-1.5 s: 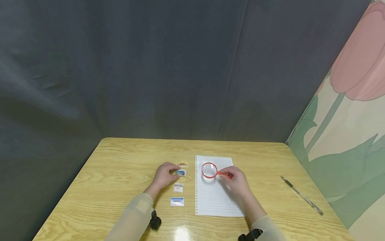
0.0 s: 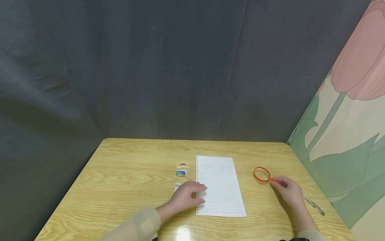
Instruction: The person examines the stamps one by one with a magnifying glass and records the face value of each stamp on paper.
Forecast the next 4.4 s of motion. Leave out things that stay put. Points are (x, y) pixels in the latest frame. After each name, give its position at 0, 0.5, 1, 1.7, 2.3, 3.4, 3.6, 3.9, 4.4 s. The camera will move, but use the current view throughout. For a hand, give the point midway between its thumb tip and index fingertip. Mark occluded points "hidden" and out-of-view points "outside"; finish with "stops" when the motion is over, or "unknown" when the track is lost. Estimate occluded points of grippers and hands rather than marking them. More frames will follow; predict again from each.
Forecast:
black and clear pen: (304, 196) (304, 196) (304, 196) (304, 196) (302, 195) (297, 183) (286, 180) (266, 180) (254, 172)
left hand: (210, 195) (212, 200) stops
right hand: (275, 182) (277, 183) (278, 183) (292, 178) (294, 181) (292, 172) (283, 168) (268, 167) (248, 163)

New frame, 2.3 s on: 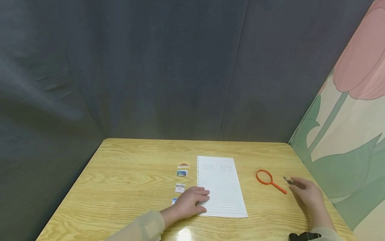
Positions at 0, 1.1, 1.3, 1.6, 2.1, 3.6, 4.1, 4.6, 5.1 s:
black and clear pen: (304, 195) (299, 184) (288, 181) (267, 181) (256, 172) (220, 170) stops
right hand: (295, 181) (293, 173) (285, 169) (269, 167) (249, 163) (212, 174) (211, 174) (211, 179) (213, 178)

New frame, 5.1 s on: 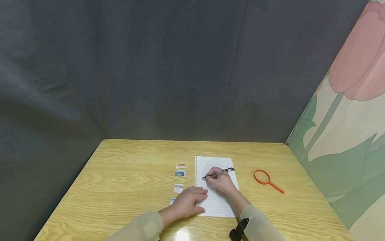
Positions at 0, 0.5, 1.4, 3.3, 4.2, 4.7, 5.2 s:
black and clear pen: (218, 173) (219, 171) (221, 174) (226, 171) (227, 172) stops
right hand: (212, 178) (212, 175) (214, 179) (219, 174) (220, 176) stops

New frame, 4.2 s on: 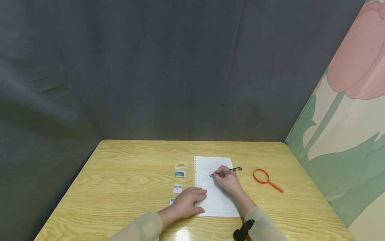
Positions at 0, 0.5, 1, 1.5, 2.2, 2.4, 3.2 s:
black and clear pen: (226, 172) (227, 172) (229, 172) (228, 174) (233, 175) (234, 175) (228, 185)

